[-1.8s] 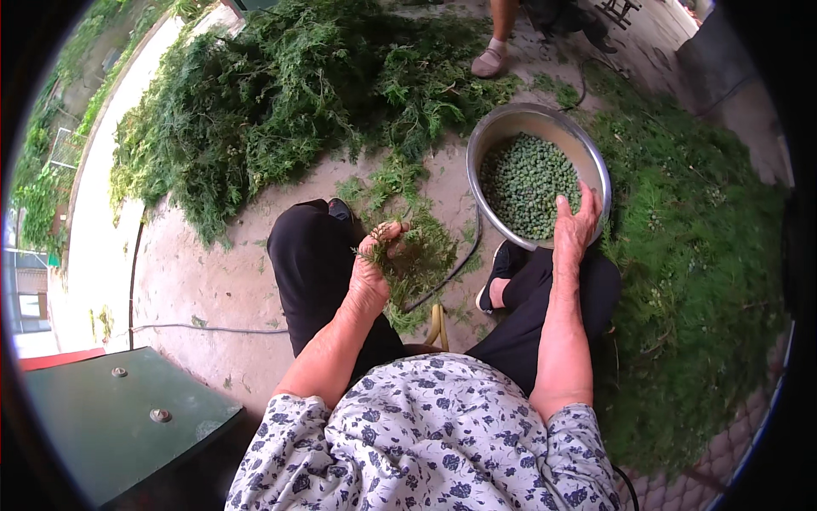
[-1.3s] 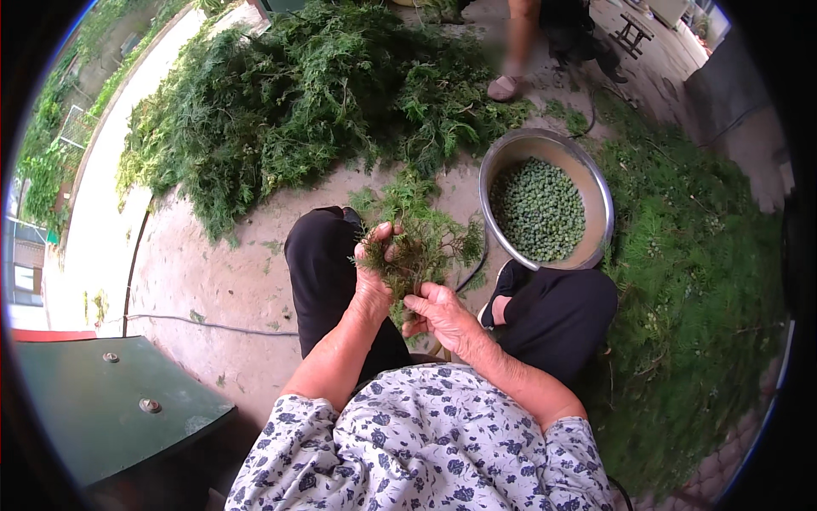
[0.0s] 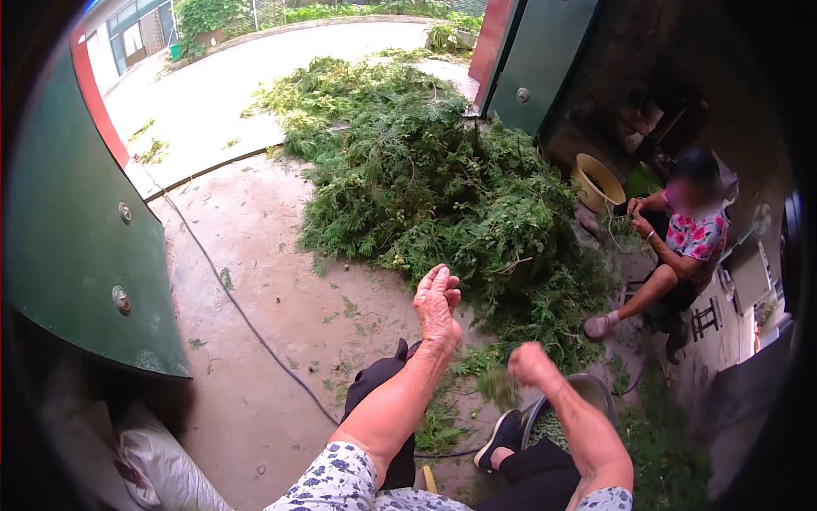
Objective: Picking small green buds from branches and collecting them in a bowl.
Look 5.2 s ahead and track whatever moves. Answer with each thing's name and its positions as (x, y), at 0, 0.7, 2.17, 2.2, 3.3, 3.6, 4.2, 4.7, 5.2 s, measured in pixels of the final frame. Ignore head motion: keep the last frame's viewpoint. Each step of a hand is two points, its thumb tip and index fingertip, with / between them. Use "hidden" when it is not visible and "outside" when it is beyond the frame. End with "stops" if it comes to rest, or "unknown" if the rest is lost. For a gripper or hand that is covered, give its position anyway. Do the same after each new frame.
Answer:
bright green cypress sprig: (485, 362) (485, 362) (485, 362) (485, 362) (501, 328) (511, 326) (513, 332) (508, 348) (503, 351)
left hand: (444, 269)/(442, 265) (475, 256)/(480, 260) (496, 282)/(496, 280) (495, 282)/(495, 279) (558, 345)/(550, 343) (565, 350)/(556, 344) (564, 358)/(559, 344) (574, 366)/(570, 353) (574, 354)/(566, 355)
right hand: (513, 369)/(512, 371) (521, 383)/(518, 381) (461, 372)/(460, 375) (463, 372)/(462, 374) (576, 347)/(576, 339) (581, 346)/(577, 343) (604, 350)/(597, 351) (576, 361)/(578, 358) (578, 356)/(582, 352)

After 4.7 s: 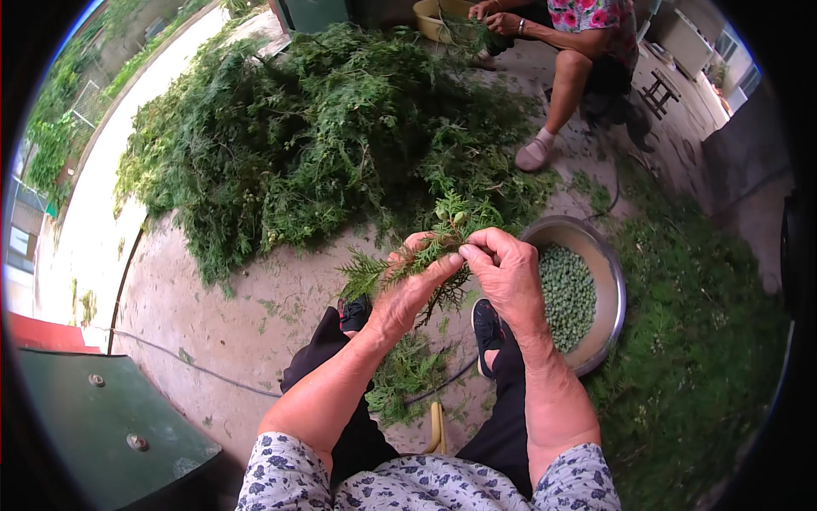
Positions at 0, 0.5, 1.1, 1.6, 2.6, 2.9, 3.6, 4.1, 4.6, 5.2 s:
bright green cypress sprig: (431, 245) (427, 252) (410, 257) (409, 244) (408, 240) (421, 241) (407, 248) (402, 250) (418, 239) (429, 246)
left hand: (460, 266)/(449, 246) (447, 250)/(448, 250) (442, 260)/(436, 265) (401, 235)/(410, 240) (421, 250)/(410, 240) (434, 260)/(432, 254) (430, 260)/(430, 266) (437, 275)/(434, 271) (419, 247)/(411, 252) (461, 271)/(462, 274)
right hand: (466, 252)/(468, 244) (456, 250)/(462, 238) (448, 248)/(445, 246) (522, 208)/(506, 214) (443, 245)/(450, 238) (444, 242)/(451, 237) (436, 249)/(440, 240) (456, 254)/(452, 260) (594, 256)/(594, 246) (492, 253)/(488, 246)

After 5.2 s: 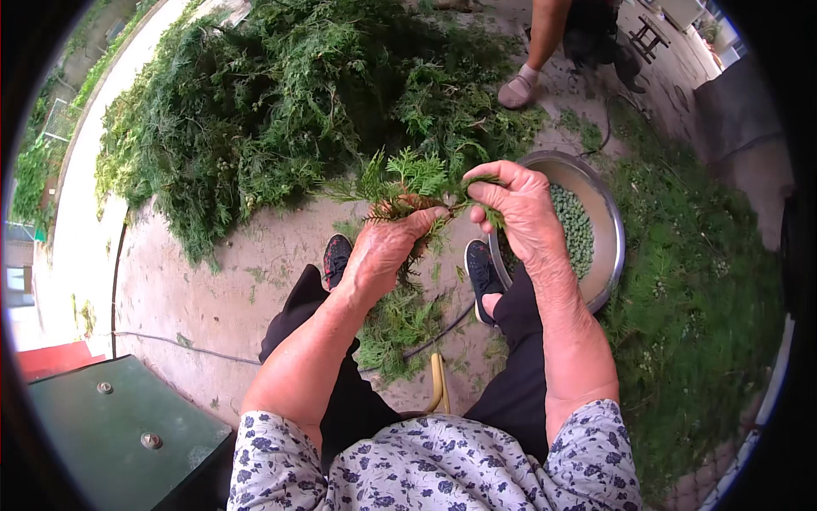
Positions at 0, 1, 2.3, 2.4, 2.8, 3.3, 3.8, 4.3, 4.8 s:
bright green cypress sprig: (411, 192) (473, 164) hidden hidden hidden hidden hidden hidden hidden
small heap of loose cypress leaf scraps: (397, 328) (397, 328) (397, 328) (387, 322) (363, 294) (325, 258) stops
left hand: (440, 208)/(443, 212) (352, 191)/(354, 183) (209, 201)/(220, 195) (210, 206)/(218, 197) (207, 232)/(222, 218) (206, 243)/(222, 227) (193, 253)/(207, 238) (192, 267)/(206, 252) (213, 250)/(228, 236)
right hand: (474, 186)/(469, 179) (485, 187)/(483, 183) (429, 359)/(417, 359) (422, 349)/(412, 350) (386, 352)/(377, 348) (387, 320)/(382, 314) (350, 364)/(349, 365) (383, 314)/(375, 298) (390, 246)/(393, 243)

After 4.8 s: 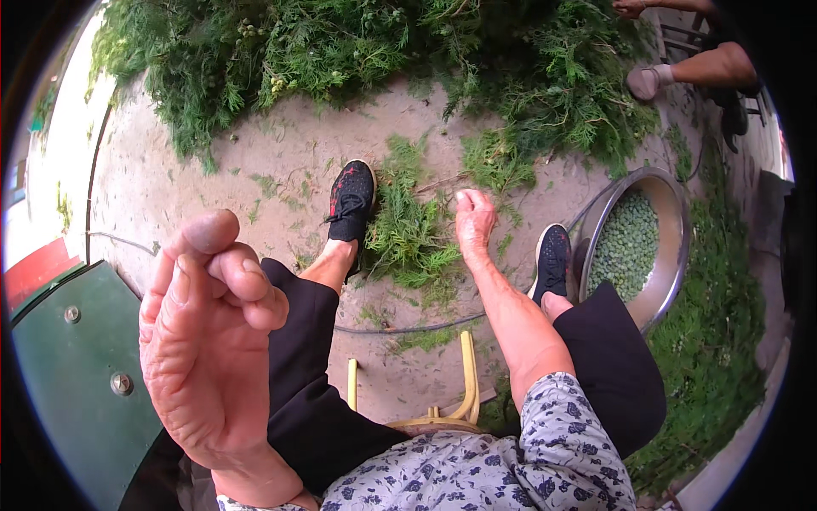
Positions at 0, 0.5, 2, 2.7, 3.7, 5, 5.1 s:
forked cypress branch with green buds: (493, 164) (466, 155) (593, 397) (590, 395) (613, 440) (593, 439) (593, 436)
left hand: (180, 277)/(224, 207) (215, 229)/(258, 181) (550, 287)/(538, 294) (578, 282)/(569, 267) (564, 299)/(564, 272) (552, 322)/(555, 290) (550, 320)/(553, 289)
right hand: (459, 194)/(464, 191) (448, 163)/(446, 167) (640, 260)/(620, 267) (633, 226)/(618, 215) (682, 192)/(682, 181) (632, 265)/(636, 230) (628, 267)/(630, 234)

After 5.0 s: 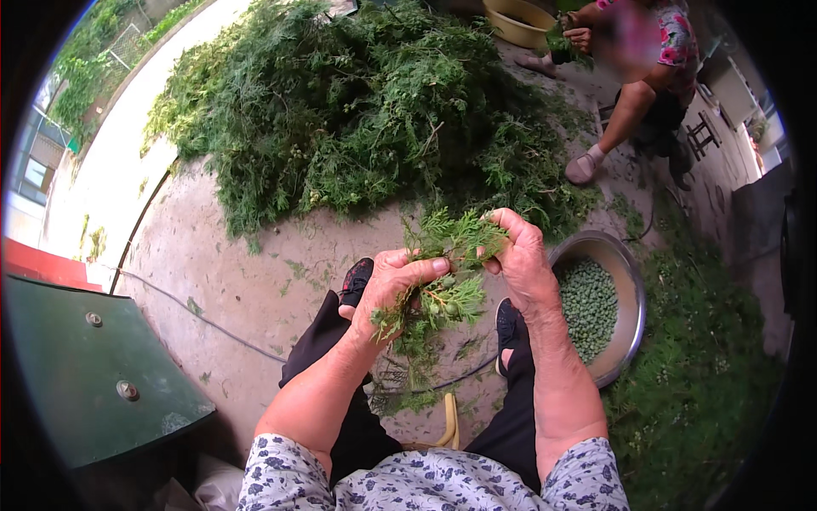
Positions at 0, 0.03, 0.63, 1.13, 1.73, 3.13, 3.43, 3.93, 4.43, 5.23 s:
forked cypress branch with green buds: (442, 271) (442, 271) (446, 275) (443, 269) (440, 275) (422, 258) (424, 259) (425, 262) (426, 262) (358, 245)
left hand: (441, 267)/(446, 261) (441, 267)/(446, 261) (448, 271)/(454, 267) (440, 265)/(446, 259) (438, 270)/(443, 267) (427, 253)/(428, 245) (433, 257)/(435, 249) (432, 255)/(433, 250) (443, 266)/(447, 255) (370, 247)/(362, 233)
right hand: (474, 240)/(472, 226) (474, 241)/(470, 228) (476, 243)/(466, 227) (467, 247)/(466, 222) (478, 234)/(478, 224) (465, 248)/(451, 240) (456, 256)/(447, 240) (469, 243)/(459, 236) (444, 260)/(442, 253) (631, 295)/(636, 287)

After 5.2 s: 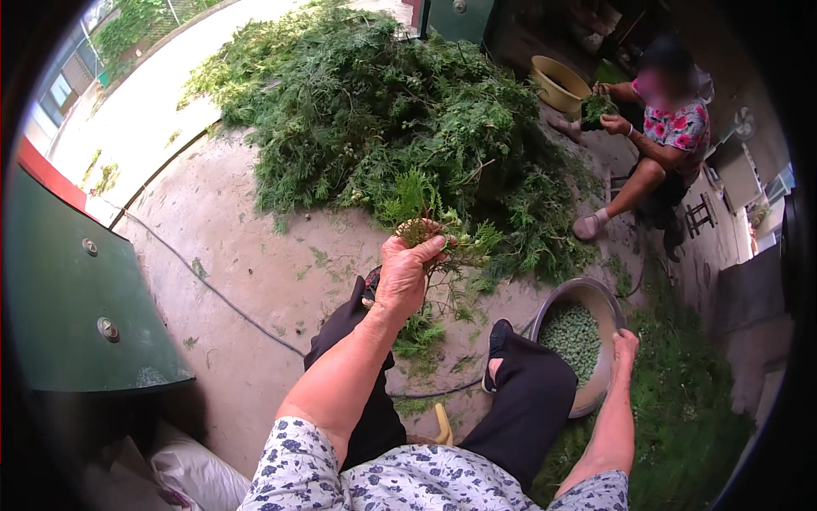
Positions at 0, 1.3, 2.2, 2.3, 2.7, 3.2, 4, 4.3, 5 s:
forked cypress branch with green buds: (431, 233) (416, 226) (402, 220) (390, 222) (402, 221) (383, 217) (417, 223) (408, 215) (405, 217)
left hand: (442, 237)/(437, 224) (435, 230)/(434, 226) (407, 217)/(408, 213) (400, 217)/(399, 216) (421, 231)/(417, 229) (397, 209)/(394, 210) (436, 236)/(434, 233) (424, 229)/(420, 231) (426, 228)/(418, 231)
right hand: (616, 333)/(621, 328) (493, 196)/(489, 193) (436, 228)/(431, 212) (433, 219)/(426, 210) (430, 224)/(431, 225) (460, 220)/(457, 213) (447, 228)/(446, 222) (457, 224)/(454, 216) (459, 220)/(455, 215)

